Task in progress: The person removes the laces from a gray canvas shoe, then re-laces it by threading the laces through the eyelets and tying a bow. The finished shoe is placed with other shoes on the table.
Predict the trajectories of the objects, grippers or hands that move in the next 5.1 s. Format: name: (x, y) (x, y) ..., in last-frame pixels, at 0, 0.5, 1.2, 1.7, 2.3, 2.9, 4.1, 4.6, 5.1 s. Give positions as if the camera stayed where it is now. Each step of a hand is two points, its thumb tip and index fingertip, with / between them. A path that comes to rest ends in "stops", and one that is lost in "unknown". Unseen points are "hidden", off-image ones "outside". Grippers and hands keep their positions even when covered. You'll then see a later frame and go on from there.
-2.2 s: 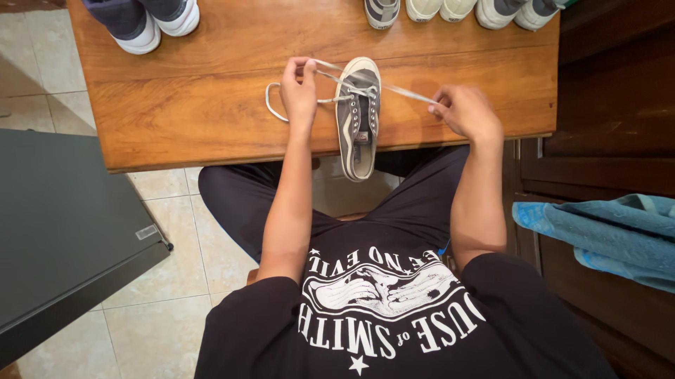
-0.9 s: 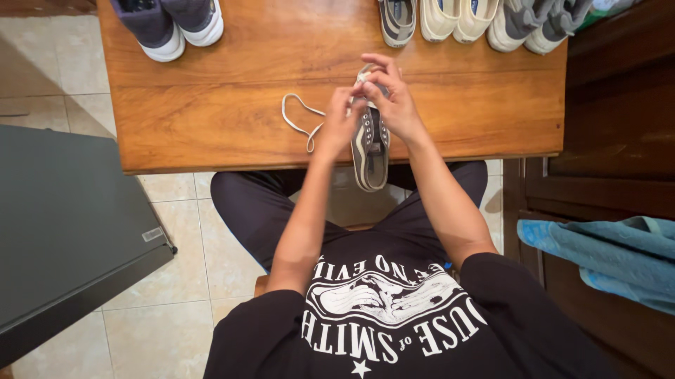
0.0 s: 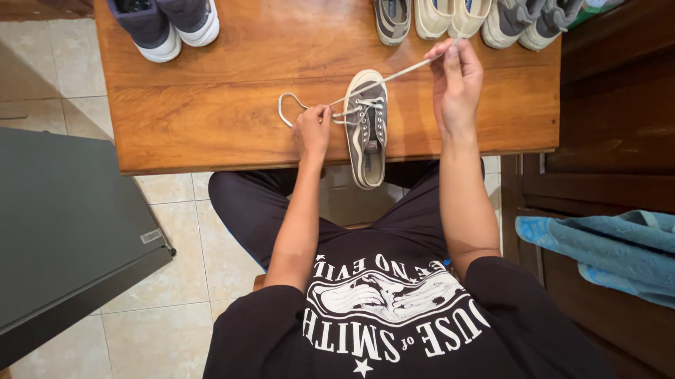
white shoelace: (348, 102) (347, 111) (326, 108) (323, 108) (335, 111) (332, 113) (321, 116) (311, 116) (340, 115)
left hand: (329, 108)/(330, 108) (412, 147)/(420, 134) (352, 120)/(351, 112) (351, 111)/(350, 108) (324, 98)/(323, 97) (305, 91)/(301, 94) (309, 116)/(294, 107) (358, 115)/(353, 103) (334, 94)/(339, 101)
right hand: (452, 49)/(441, 54) (430, 67)/(421, 67) (367, 113)/(368, 111) (362, 111)/(364, 109) (377, 97)/(378, 90) (367, 122)/(384, 89) (350, 109)/(351, 99) (353, 95)/(351, 85) (381, 72)/(381, 65)

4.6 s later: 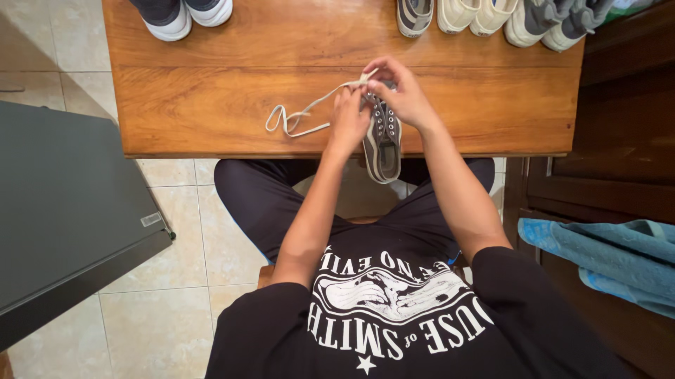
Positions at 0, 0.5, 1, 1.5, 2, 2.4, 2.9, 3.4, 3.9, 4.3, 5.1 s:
gray canvas shoe: (382, 124) (382, 124) (382, 124) (382, 124) (382, 124) (380, 113) (377, 108) (376, 108) (375, 109) (372, 110) (380, 114)
white shoelace: (322, 103) (353, 103) (347, 92) (351, 89) (333, 107) (326, 109) (336, 99) (335, 98) (333, 99) (332, 100) (372, 96)
left hand: (371, 104)/(366, 91) (347, 81)/(351, 88) (307, 93)/(309, 99) (306, 87)/(306, 88) (404, 89)/(406, 89) (364, 83)/(370, 84) (384, 93)/(379, 93) (386, 91)/(382, 91) (385, 92)/(382, 91) (386, 94)/(383, 93) (369, 80)/(359, 74)
right hand: (369, 83)/(367, 73) (403, 61)/(403, 52) (443, 50)/(453, 34) (452, 55)/(452, 46) (398, 95)/(404, 87) (385, 133)/(389, 85) (399, 99)/(397, 89) (398, 100)/(396, 89) (396, 101)/(394, 90) (395, 93)/(391, 92) (407, 92)/(404, 100)

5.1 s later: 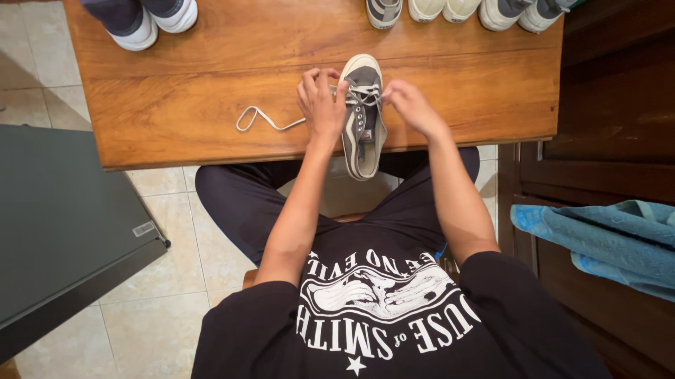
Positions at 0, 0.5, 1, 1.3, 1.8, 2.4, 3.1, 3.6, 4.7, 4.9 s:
white shoelace: (353, 98) (339, 102) (376, 94) (350, 103) (379, 97) (387, 104) (364, 98) (366, 96) (341, 105) (340, 106)
left hand: (347, 83)/(337, 78) (393, 105)/(395, 101) (356, 101)/(367, 84) (399, 105)/(404, 83) (359, 73)/(355, 71) (385, 122)/(378, 108) (356, 110)/(361, 100) (360, 99)/(357, 98) (303, 77)/(298, 91) (322, 112)/(310, 117)
right hand: (388, 91)/(385, 99) (431, 64)/(424, 82) (417, 75)/(417, 97) (409, 84)/(413, 94) (423, 93)/(424, 102) (405, 87)/(409, 75) (375, 107)/(380, 105) (371, 106)/(374, 103) (392, 126)/(387, 84) (390, 121)/(378, 86)

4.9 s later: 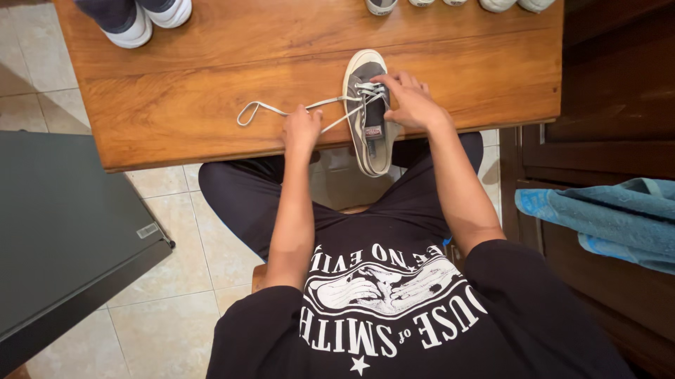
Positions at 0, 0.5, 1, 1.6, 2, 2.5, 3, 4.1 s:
white shoelace: (337, 105) (324, 115) (367, 105) (344, 106) (312, 139) (337, 105) (335, 105) (372, 99)
left hand: (319, 111)/(308, 117) (310, 110)/(292, 103) (367, 89)/(367, 90) (309, 93)/(313, 103) (376, 94)/(376, 77) (377, 114)/(371, 112) (379, 110)/(374, 114) (366, 98)/(366, 87)
right hand: (387, 119)/(374, 83) (353, 101)/(353, 91) (379, 64)/(383, 51) (429, 53)/(432, 43) (369, 85)/(376, 71) (382, 119)/(388, 102) (398, 108)/(389, 99) (385, 108)/(389, 109)

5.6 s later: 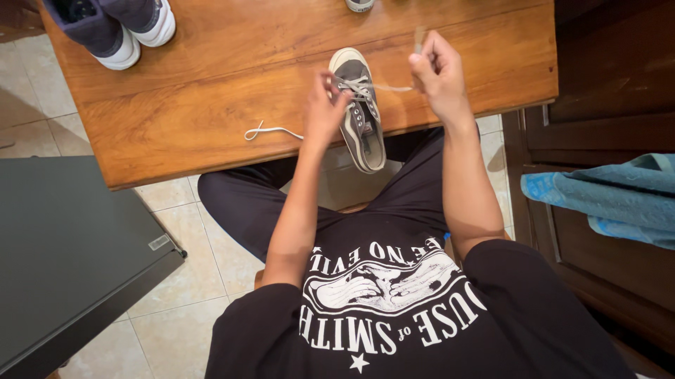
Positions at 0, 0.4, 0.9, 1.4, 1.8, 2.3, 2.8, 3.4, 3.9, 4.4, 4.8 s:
white shoelace: (361, 89) (358, 88) (352, 91) (351, 89) (350, 89) (330, 112) (325, 112) (316, 134) (337, 95) (341, 92) (333, 101)
left hand: (351, 95)/(335, 78) (359, 122)/(349, 115) (335, 110)/(331, 109) (339, 112)/(335, 110) (337, 107)/(338, 103) (267, 86)/(268, 83) (286, 111)/(287, 119) (311, 152)/(291, 135) (355, 105)/(348, 90) (309, 83)/(307, 94) (298, 91)/(298, 93)
right hand: (413, 57)/(426, 66) (378, 85)/(377, 69) (350, 110)/(356, 105) (347, 110)/(354, 106) (347, 110)/(351, 105) (362, 109)/(363, 89) (366, 106)/(362, 88) (345, 106)/(339, 97) (349, 88)/(350, 96) (412, 52)/(402, 60) (366, 86)/(359, 89)

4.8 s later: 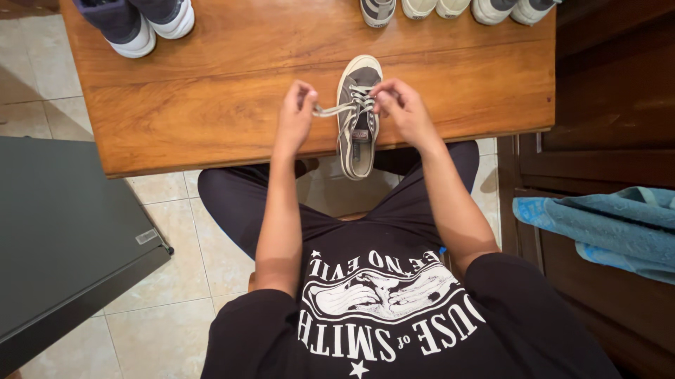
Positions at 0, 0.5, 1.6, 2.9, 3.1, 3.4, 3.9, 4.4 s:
white shoelace: (348, 105) (360, 101) (361, 105) (356, 98) (355, 98) (370, 105) (376, 106) (365, 96)
left hand: (314, 92)/(314, 94) (340, 104)/(333, 95) (348, 110)/(357, 116) (363, 120)/(360, 120) (365, 118)/(364, 120) (364, 120)/(361, 106) (365, 132)/(353, 116) (347, 117)/(344, 113)
right hand: (382, 94)/(375, 96) (340, 129)/(336, 115) (356, 145)/(351, 135) (374, 123)/(374, 116) (380, 114)/(376, 117) (442, 88)/(443, 90) (497, 64)/(493, 63) (360, 119)/(365, 115)

